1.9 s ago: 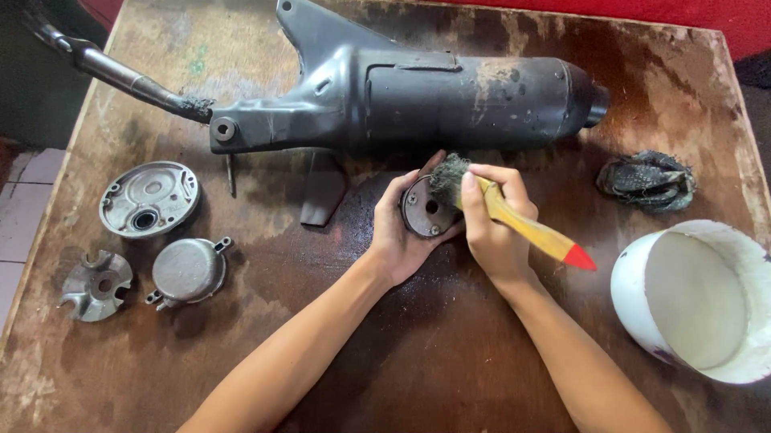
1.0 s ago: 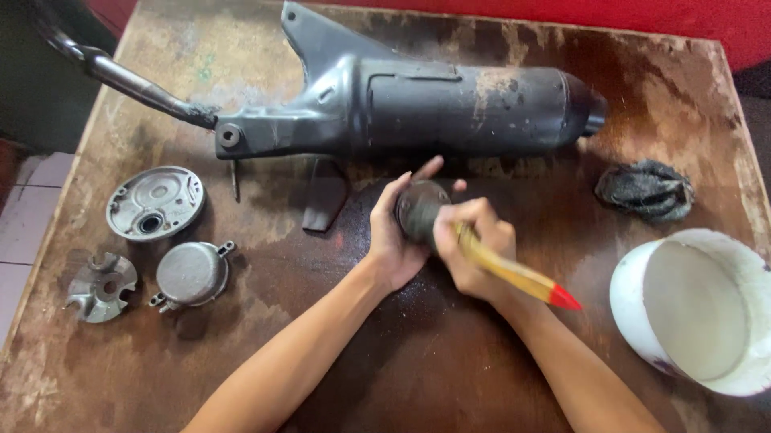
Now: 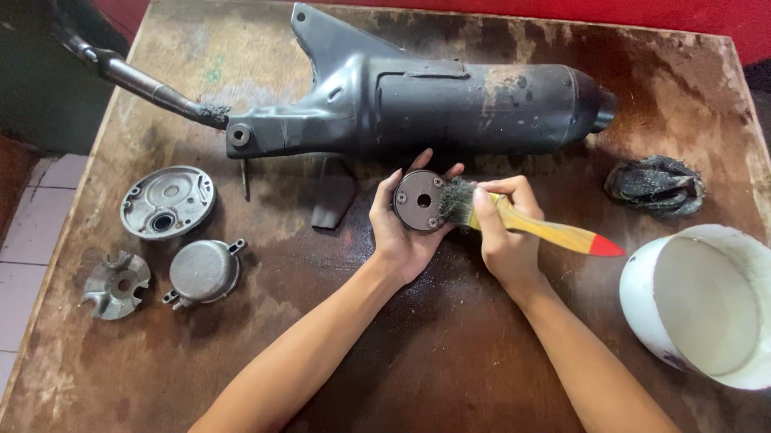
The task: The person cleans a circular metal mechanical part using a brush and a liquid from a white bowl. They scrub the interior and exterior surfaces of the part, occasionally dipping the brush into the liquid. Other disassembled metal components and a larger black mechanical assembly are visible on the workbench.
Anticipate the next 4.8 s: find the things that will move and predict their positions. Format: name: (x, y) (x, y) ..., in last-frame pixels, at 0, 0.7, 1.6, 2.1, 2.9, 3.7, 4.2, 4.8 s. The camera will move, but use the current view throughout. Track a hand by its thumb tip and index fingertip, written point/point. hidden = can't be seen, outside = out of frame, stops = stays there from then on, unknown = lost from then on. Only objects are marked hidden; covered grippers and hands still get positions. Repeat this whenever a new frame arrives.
wooden brush with red tip: (528, 225) (505, 254) (508, 245) (490, 254) (502, 248) (505, 243) (528, 228) (523, 237)
left hand: (394, 172)/(432, 151) (402, 173)/(436, 154) (399, 170)/(434, 148) (406, 170)/(440, 150) (416, 171)/(448, 152) (404, 166)/(440, 150) (400, 173)/(442, 156) (407, 167)/(442, 146)
right hand: (479, 198)/(479, 199) (456, 218)/(461, 210) (447, 225)/(453, 220) (446, 213)/(442, 209) (464, 197)/(472, 187) (463, 201)/(469, 193) (472, 202)/(474, 202) (470, 204)/(471, 200)

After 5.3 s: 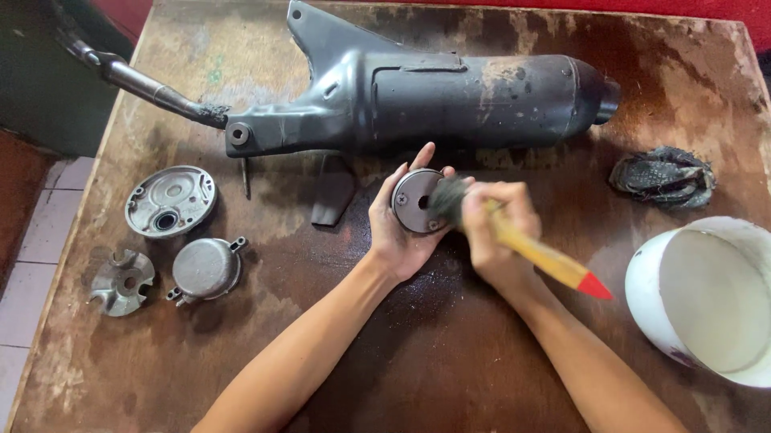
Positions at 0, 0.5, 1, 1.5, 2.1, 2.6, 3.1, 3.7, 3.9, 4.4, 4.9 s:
wooden brush with red tip: (520, 243) (497, 255) (499, 258) (506, 245) (481, 276) (484, 271) (503, 249) (488, 265) (506, 239) (509, 234) (486, 251)
left hand: (402, 163)/(433, 142) (395, 165)/(435, 138) (395, 165)/(433, 137) (404, 168)/(442, 143) (414, 171)/(448, 153) (409, 170)/(442, 149) (389, 169)/(421, 140) (400, 168)/(428, 138) (399, 167)/(424, 138) (403, 164)/(436, 140) (404, 164)/(437, 142)
right hand: (455, 213)/(460, 205) (436, 228)/(442, 220) (452, 215)/(463, 204) (473, 193)/(485, 188) (430, 238)/(442, 223) (439, 219)/(460, 203) (464, 198)/(478, 190) (450, 215)/(461, 208) (468, 192)/(478, 186) (447, 209)/(457, 203) (422, 228)/(435, 212)

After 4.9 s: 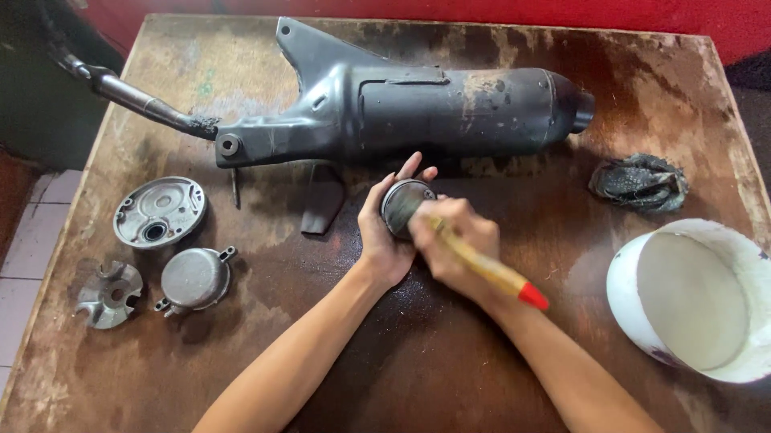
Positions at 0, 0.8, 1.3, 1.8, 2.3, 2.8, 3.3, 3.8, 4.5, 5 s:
wooden brush with red tip: (470, 255) (465, 266) (477, 255) (487, 239) (486, 271) (477, 274) (495, 256) (497, 240) (486, 279) (491, 271)
left hand: (390, 173)/(422, 151) (398, 177)/(432, 155) (399, 181)/(436, 163) (385, 178)/(431, 168) (390, 186)/(436, 189) (379, 176)/(432, 168) (374, 181)/(431, 171) (378, 178)/(432, 169) (388, 180)/(435, 171) (401, 181)/(436, 159)
right hand: (408, 234)/(420, 218) (421, 223)/(437, 209) (440, 204)/(454, 194) (434, 208)/(449, 201) (421, 241)/(438, 228) (428, 234)/(438, 226) (457, 206)/(466, 202) (450, 205)/(461, 197) (435, 234)/(446, 223) (451, 216)/(460, 211)

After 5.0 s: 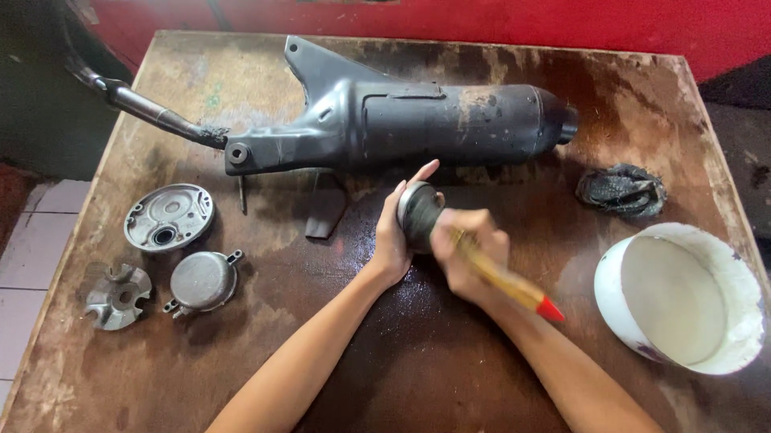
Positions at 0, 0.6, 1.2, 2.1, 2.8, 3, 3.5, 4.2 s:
wooden brush with red tip: (487, 267) (517, 273) (469, 268) (487, 251) (712, 257) outside (482, 231) (485, 251)
left hand: (402, 183)/(434, 163) (396, 176)/(416, 188) (397, 185)/(420, 189) (393, 183)/(427, 187) (401, 181)/(430, 188) (395, 177)/(426, 185) (387, 178)/(423, 181) (392, 182)/(429, 183)
right hand: (448, 216)/(457, 210) (469, 234)/(477, 226) (429, 225)/(440, 217) (452, 211)/(455, 200) (663, 244)/(667, 247) (687, 197)/(679, 201) (433, 202)/(437, 198) (434, 218)/(437, 216)

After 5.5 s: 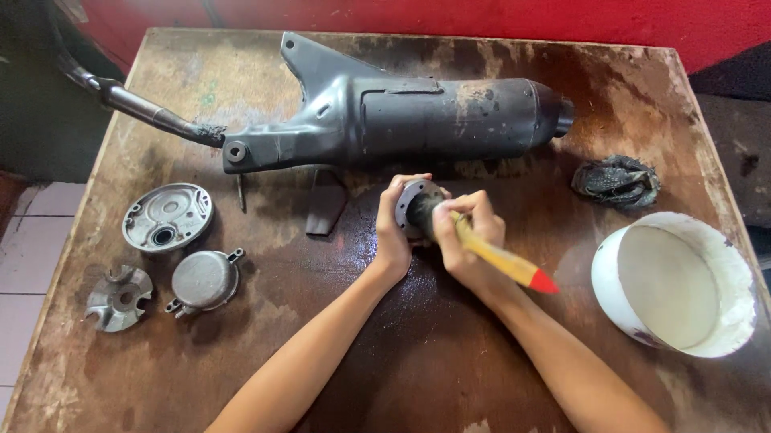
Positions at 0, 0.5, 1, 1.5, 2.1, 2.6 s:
wooden brush with red tip: (484, 249) (496, 239) (495, 230) (498, 238) (492, 247) (476, 257)
right hand: (442, 210)/(451, 207) (450, 202)/(457, 205) (450, 200)/(457, 199) (452, 201)/(463, 200) (450, 210)/(459, 210) (432, 224)/(441, 218)

